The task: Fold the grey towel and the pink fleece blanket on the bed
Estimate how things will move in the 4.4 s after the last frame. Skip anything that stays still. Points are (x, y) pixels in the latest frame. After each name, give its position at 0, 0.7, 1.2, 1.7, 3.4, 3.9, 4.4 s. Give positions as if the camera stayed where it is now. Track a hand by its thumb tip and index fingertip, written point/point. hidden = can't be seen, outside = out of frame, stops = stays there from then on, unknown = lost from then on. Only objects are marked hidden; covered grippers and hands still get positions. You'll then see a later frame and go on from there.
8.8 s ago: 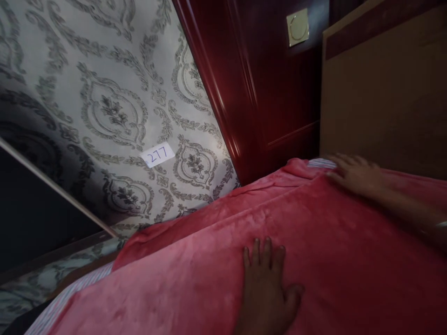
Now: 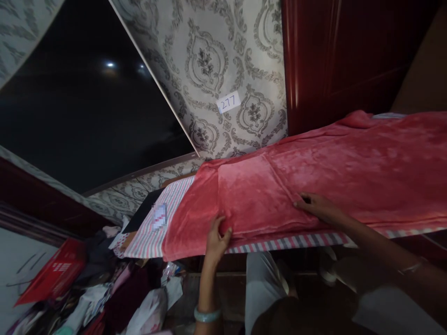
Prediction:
left hand: (228, 228)/(225, 218) (219, 241)/(221, 220) (218, 243)/(219, 221) (218, 239)/(214, 220) unknown
right hand: (293, 202)/(296, 204) (293, 204)/(297, 206) (294, 209)/(305, 211) (294, 209)/(300, 211) (281, 194)/(281, 180) (280, 195)/(281, 181) (280, 198)/(280, 182)

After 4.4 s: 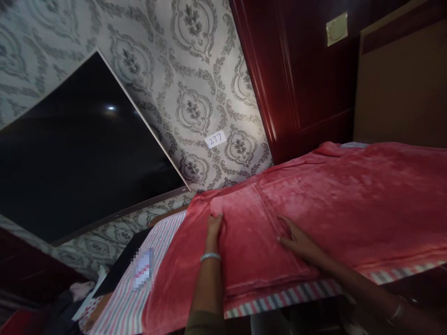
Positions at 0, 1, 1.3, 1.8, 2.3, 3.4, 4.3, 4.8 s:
pink fleece blanket: (300, 219) (298, 217) (296, 216) (294, 213) (299, 218) (295, 222) (264, 229) (261, 232)
left hand: (220, 214)/(217, 214) (241, 203)/(236, 195) (258, 197)/(253, 189) (258, 198)/(254, 190) (258, 195)/(253, 188) (214, 245)/(210, 238) unknown
right hand: (279, 236)/(277, 216) (265, 259)/(254, 235) (266, 265)/(254, 239) (270, 268)/(256, 240) (266, 264)/(255, 239) (274, 251)/(268, 249) (231, 202)/(220, 199) (231, 202)/(229, 205)

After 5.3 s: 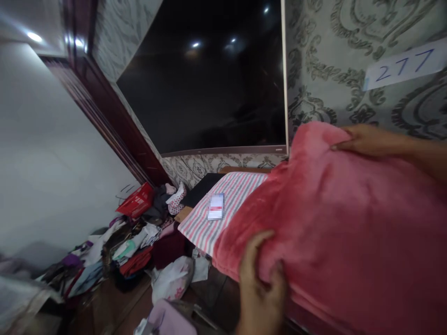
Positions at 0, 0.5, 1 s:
pink fleece blanket: (363, 237) (351, 265) (395, 282)
left hand: (272, 260)/(267, 234) (265, 259)/(263, 233) (335, 295)/(326, 259)
right hand: (326, 143)/(328, 141) (294, 197)/(289, 188) (341, 202)/(331, 190)

